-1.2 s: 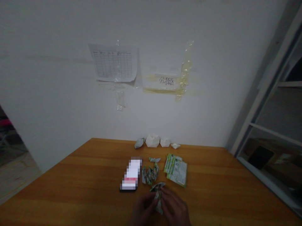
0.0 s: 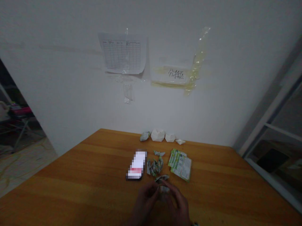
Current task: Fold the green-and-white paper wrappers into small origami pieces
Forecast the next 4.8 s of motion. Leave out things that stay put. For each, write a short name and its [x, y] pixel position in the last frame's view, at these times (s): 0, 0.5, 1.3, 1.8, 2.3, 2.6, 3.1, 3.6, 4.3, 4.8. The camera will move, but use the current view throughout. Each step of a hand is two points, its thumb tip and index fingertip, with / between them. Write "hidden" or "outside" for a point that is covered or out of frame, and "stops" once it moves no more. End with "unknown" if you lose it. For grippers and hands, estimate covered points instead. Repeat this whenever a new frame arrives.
left hand: [162, 190]/[162, 193] [163, 192]/[162, 194] [162, 187]/[164, 191] [162, 191]/[165, 190] [161, 192]/[163, 190] [160, 189]/[162, 188] [159, 183]/[159, 189] [160, 190]/[163, 186] [163, 195]/[165, 183] [162, 192]/[162, 191]
right hand: [166, 196]/[164, 185] [165, 194]/[162, 188] [169, 188]/[167, 191] [168, 194]/[165, 193] [166, 194]/[166, 197] [165, 193]/[163, 188] [163, 194]/[162, 191] [164, 196]/[163, 189] [166, 192]/[165, 188] [167, 196]/[167, 189]

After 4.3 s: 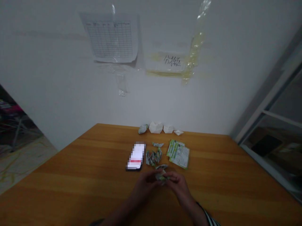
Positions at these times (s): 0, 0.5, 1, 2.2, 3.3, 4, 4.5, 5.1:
small folded green-and-white wrapper: [162, 178] [163, 178] [163, 181] [161, 181] [161, 183] [163, 186] [162, 187] [165, 189]
left hand: [162, 183]/[163, 172] [161, 181]/[161, 179] [160, 179]/[159, 178] [164, 179]/[165, 181] [159, 175]/[161, 187] [164, 186]/[167, 186] [164, 180]/[163, 190] [164, 180]/[165, 192]
right hand: [165, 180]/[164, 176] [166, 183]/[166, 177] [167, 183]/[168, 183] [165, 178]/[166, 181] [166, 179]/[164, 187] [166, 180]/[165, 189] [165, 182]/[164, 189] [165, 182]/[163, 193]

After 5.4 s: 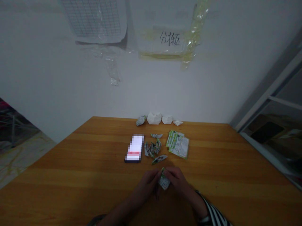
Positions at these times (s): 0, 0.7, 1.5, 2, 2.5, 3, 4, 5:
small folded green-and-white wrapper: [164, 180] [165, 170] [160, 180] [163, 169] [163, 168] [163, 170] [165, 175] [161, 174]
left hand: [162, 172]/[164, 183] [163, 171]/[167, 171] unknown
right hand: [164, 171]/[165, 182] [165, 176]/[164, 181] [162, 179]/[161, 178] [165, 172]/[167, 173] [166, 169]/[169, 175] [166, 170]/[172, 173] [165, 170]/[161, 168] [164, 173]/[162, 174]

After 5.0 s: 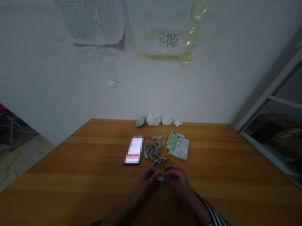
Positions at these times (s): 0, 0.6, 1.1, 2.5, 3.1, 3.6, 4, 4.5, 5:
small folded green-and-white wrapper: [161, 177] [162, 179] [160, 179] [162, 176] [162, 177] [161, 176] [161, 174] [155, 168] [157, 155]
green-and-white origami boat: [160, 161] [160, 161] [160, 161] [160, 161] [160, 161] [160, 161] [160, 161] [159, 162] [156, 151]
left hand: [160, 173]/[158, 175] [161, 177]/[163, 175] [159, 173]/[158, 178] [158, 180]/[162, 178] [162, 175]/[154, 172] [156, 168]/[156, 167] [156, 169]/[152, 160] [150, 168]/[150, 158] [157, 179]/[162, 166]
right hand: [164, 176]/[162, 177] [163, 176]/[161, 181] [162, 176]/[160, 178] [164, 184]/[160, 178] [166, 172]/[167, 169] [165, 174]/[161, 164] [163, 170]/[163, 163] [175, 157]/[173, 151] [181, 153]/[177, 149]

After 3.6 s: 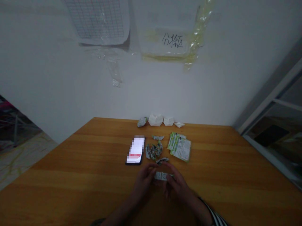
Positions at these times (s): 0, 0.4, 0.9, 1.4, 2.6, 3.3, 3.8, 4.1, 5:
small folded green-and-white wrapper: [162, 176] [164, 175] [159, 171] [161, 157] hidden [155, 159] stops
green-and-white origami boat: [162, 161] [162, 161] [161, 162] [158, 151] hidden [157, 154] stops
flat green-and-white paper wrapper: [183, 149] [183, 149] [183, 147] [183, 147] [159, 162] [163, 177] [163, 177] [163, 178] [162, 175]
left hand: [158, 169]/[157, 167] [158, 170]/[154, 160] [152, 168]/[152, 158] [159, 180]/[164, 167] [154, 169]/[157, 164] [162, 173]/[161, 176] [161, 170]/[163, 174] [161, 170]/[163, 173] [159, 168]/[162, 171]
right hand: [167, 175]/[163, 165] [165, 171]/[164, 164] [176, 158]/[175, 152] [183, 154]/[178, 150] [155, 186]/[164, 164] [166, 173]/[165, 174] [167, 171]/[165, 170] [168, 170]/[165, 171] unknown

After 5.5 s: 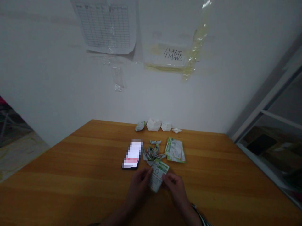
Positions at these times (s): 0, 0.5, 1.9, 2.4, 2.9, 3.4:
flat green-and-white paper wrapper: [158, 176] [159, 176] [162, 176] [162, 173] [160, 171] [154, 181]
left hand: [154, 170]/[155, 175] [155, 170]/[156, 174] [155, 173]/[158, 172] [149, 165]/[152, 162] [155, 169]/[159, 183] [155, 171]/[155, 172]
right hand: [163, 176]/[161, 183] [162, 178]/[160, 189] [170, 171]/[167, 183] [166, 177]/[167, 188] [161, 176]/[160, 188] [158, 183]/[160, 191]

